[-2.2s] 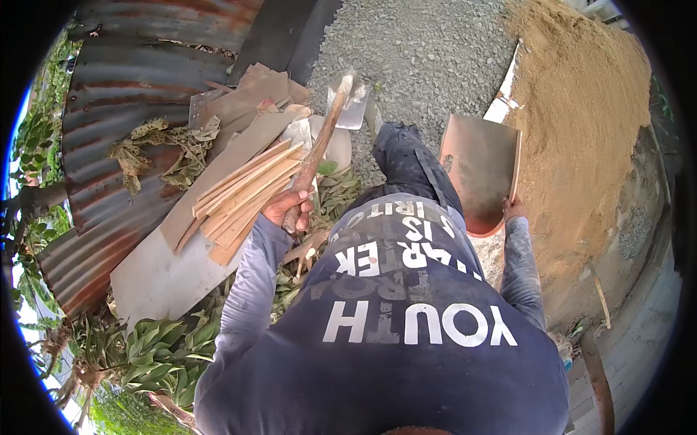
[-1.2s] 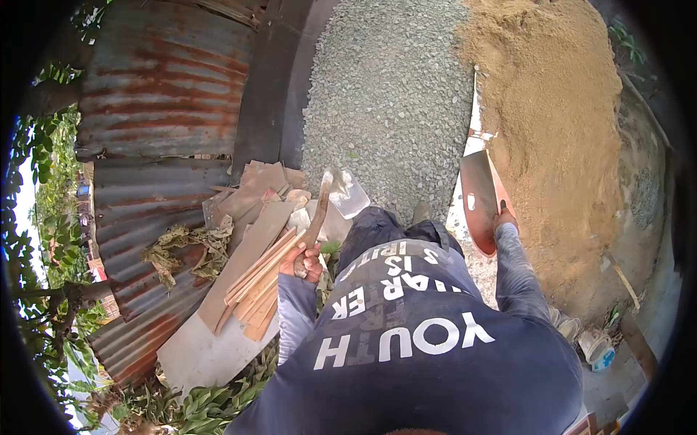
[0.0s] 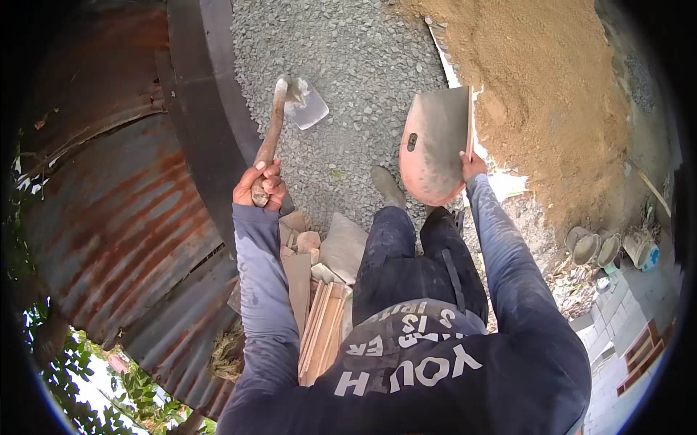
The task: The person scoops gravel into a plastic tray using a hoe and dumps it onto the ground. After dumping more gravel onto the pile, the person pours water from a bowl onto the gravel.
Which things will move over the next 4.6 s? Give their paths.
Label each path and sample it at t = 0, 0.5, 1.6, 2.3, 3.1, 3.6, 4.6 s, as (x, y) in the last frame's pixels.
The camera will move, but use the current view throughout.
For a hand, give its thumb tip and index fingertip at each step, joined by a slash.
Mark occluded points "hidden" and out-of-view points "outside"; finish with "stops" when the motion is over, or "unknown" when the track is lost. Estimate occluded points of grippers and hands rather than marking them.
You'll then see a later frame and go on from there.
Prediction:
wooden-handled hoe: (273, 130) (309, 81) (387, 1) (391, 69) (418, 33) (394, 125) (396, 75)
pink plastic scoop tray: (437, 147) (396, 160) (383, 156) stops
left hand: (262, 167)/(277, 163) (288, 112)/(298, 114) (412, 47)/(404, 49) (411, 165)/(408, 167) (454, 103)/(449, 104) (390, 219)/(388, 214) (410, 165)/(405, 162)
right hand: (461, 152)/(463, 155) (424, 171)/(431, 171) outside (392, 71)/(404, 69) (412, 27)/(421, 29) (394, 121)/(404, 121) (389, 75)/(401, 76)

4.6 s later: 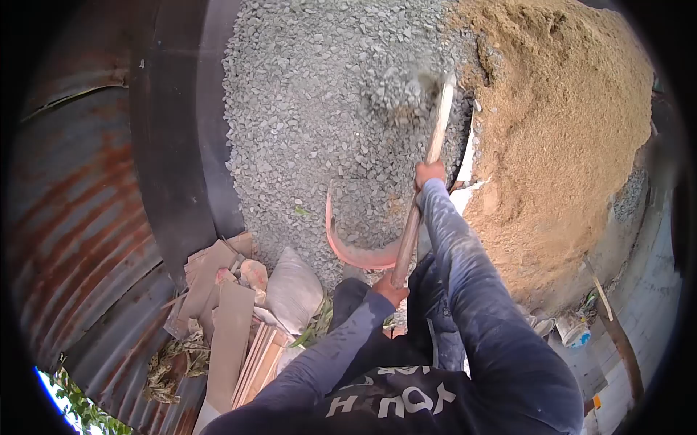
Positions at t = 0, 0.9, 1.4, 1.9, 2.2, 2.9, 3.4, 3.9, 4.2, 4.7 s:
wooden-handled hoe: (429, 169) (385, 8) (372, 78) (375, 229) (381, 192) (295, 48) (319, 172) (358, 158) (332, 16) (368, 118)
left hand: (407, 289)/(399, 278) (396, 35)/(398, 42) (398, 179)/(393, 177) (370, 344)/(366, 340) (386, 327)/(377, 319) (334, 129)/(329, 132) (364, 280)/(362, 277) (392, 285)/(383, 279) (365, 75)/(363, 76) (400, 233)/(394, 224)
right hand: (419, 162)/(430, 164) (381, 9)/outside (369, 85)/(384, 73) (367, 252)/(383, 244) (374, 235)/(387, 225) (294, 50)/(308, 40) (323, 188)/(334, 175) (351, 190)/(363, 179) (334, 24)/(345, 10) (364, 118)/(377, 108)

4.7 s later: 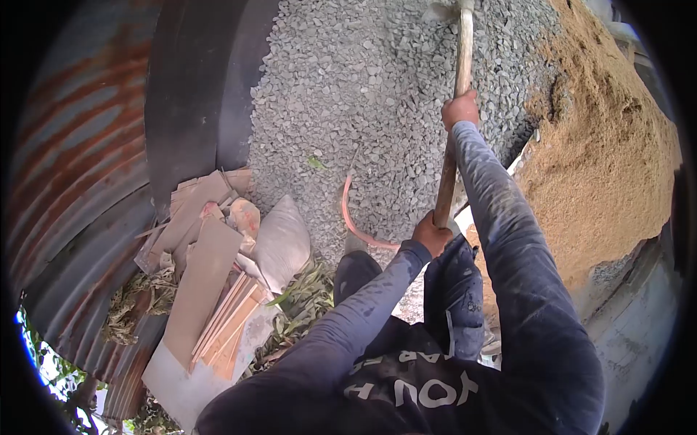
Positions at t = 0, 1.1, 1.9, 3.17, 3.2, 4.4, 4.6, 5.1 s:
wooden-handled hoe: (460, 107) (505, 207) (494, 160) (375, 313) (372, 316) (266, 262) (265, 254) (313, 309)
left hand: (448, 234)/(443, 223) (464, 304)/(463, 292) (425, 236)/(419, 223) (291, 378)/(284, 366) (288, 379)/(281, 367) (248, 279)/(247, 271) (235, 272)/(236, 257) (314, 319)/(304, 303)
right hand: (452, 104)/(467, 100) (497, 196)/(512, 195) (489, 145)/(496, 147) (353, 305)/(362, 309) (352, 305)/(361, 310) (399, 400)/(403, 396) (395, 389)/(399, 386) (422, 363)/(420, 362)

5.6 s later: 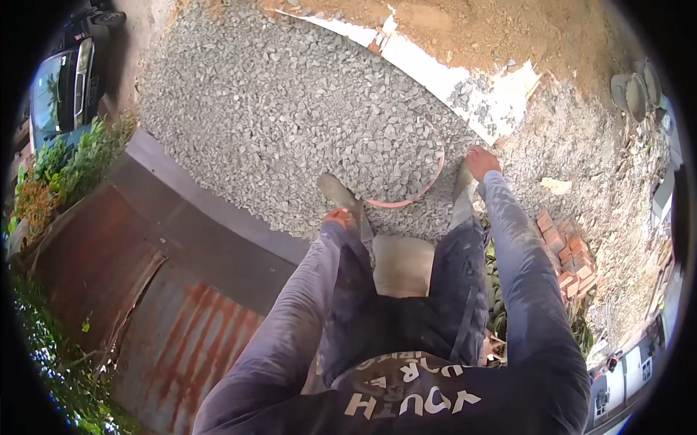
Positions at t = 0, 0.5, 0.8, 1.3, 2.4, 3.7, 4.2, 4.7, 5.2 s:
pink plastic scoop tray: (399, 161) (386, 160) (380, 165) (386, 166) (544, 272) hidden hidden hidden hidden
left hand: (345, 206)/(346, 207) (339, 178)/(351, 176) (333, 178)/(347, 174) (336, 184)/(349, 183) (429, 266)/(435, 230) unknown
right hand: (466, 154)/(470, 147) (406, 112)/(413, 115) (411, 137)/(413, 147) (415, 122)/(428, 136) (603, 289)/(573, 285) unknown

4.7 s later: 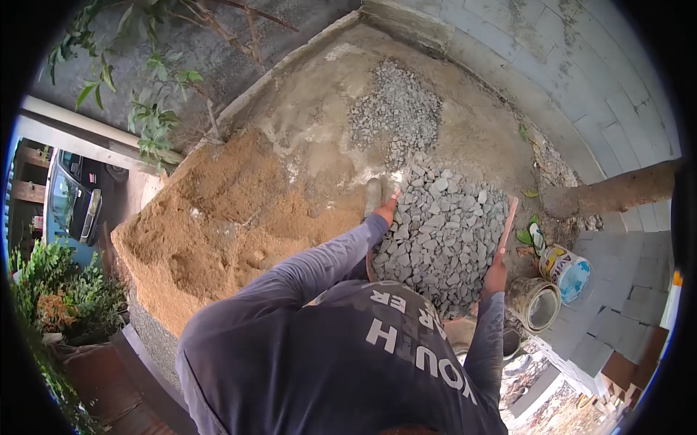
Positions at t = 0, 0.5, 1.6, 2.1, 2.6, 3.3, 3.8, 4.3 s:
pink plastic scoop tray: (442, 237) (356, 140) (405, 162) (376, 156) (359, 136) (332, 134) (346, 124) (363, 128)
left hand: (394, 203)/(396, 193) (304, 149)/(317, 161) (362, 163)/(365, 179) (328, 165)/(338, 181) (318, 126)/(323, 143) (289, 144)/(292, 161) (296, 134)/(306, 150) (328, 118)/(321, 130)
right hand: (501, 245)/(488, 256) (396, 105)/(403, 128) (432, 128)/(440, 147) (392, 114)/(404, 130) (376, 96)/(390, 108) (340, 86)/(355, 98) (364, 80)/(374, 93) (400, 98)/(403, 117)

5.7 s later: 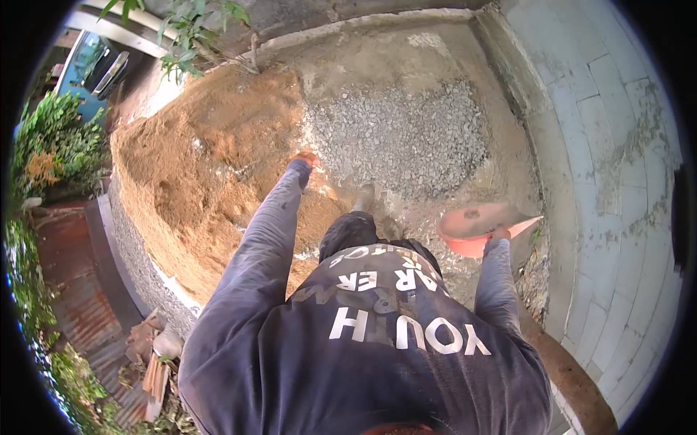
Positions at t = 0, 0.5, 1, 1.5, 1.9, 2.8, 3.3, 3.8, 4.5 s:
pink plastic scoop tray: (485, 228) (453, 225) (393, 227) (327, 250) (315, 264) (327, 311) (321, 371) (344, 407) (432, 418)
left hand: (315, 157)/(318, 160) (349, 271)/(339, 262) (362, 324)/(354, 315) (362, 349)/(360, 341) (401, 340)/(411, 329) (446, 397)/(426, 403) (448, 410)/(438, 408) outside outside
right hand: (498, 226)/(493, 227) (466, 215)/(471, 210) (402, 220)/(402, 212) (333, 246)/(335, 237) (305, 256)/(303, 248) (311, 312)/(310, 307) (307, 374)/(303, 369) (344, 412)/(336, 407) (411, 428)/(411, 424)

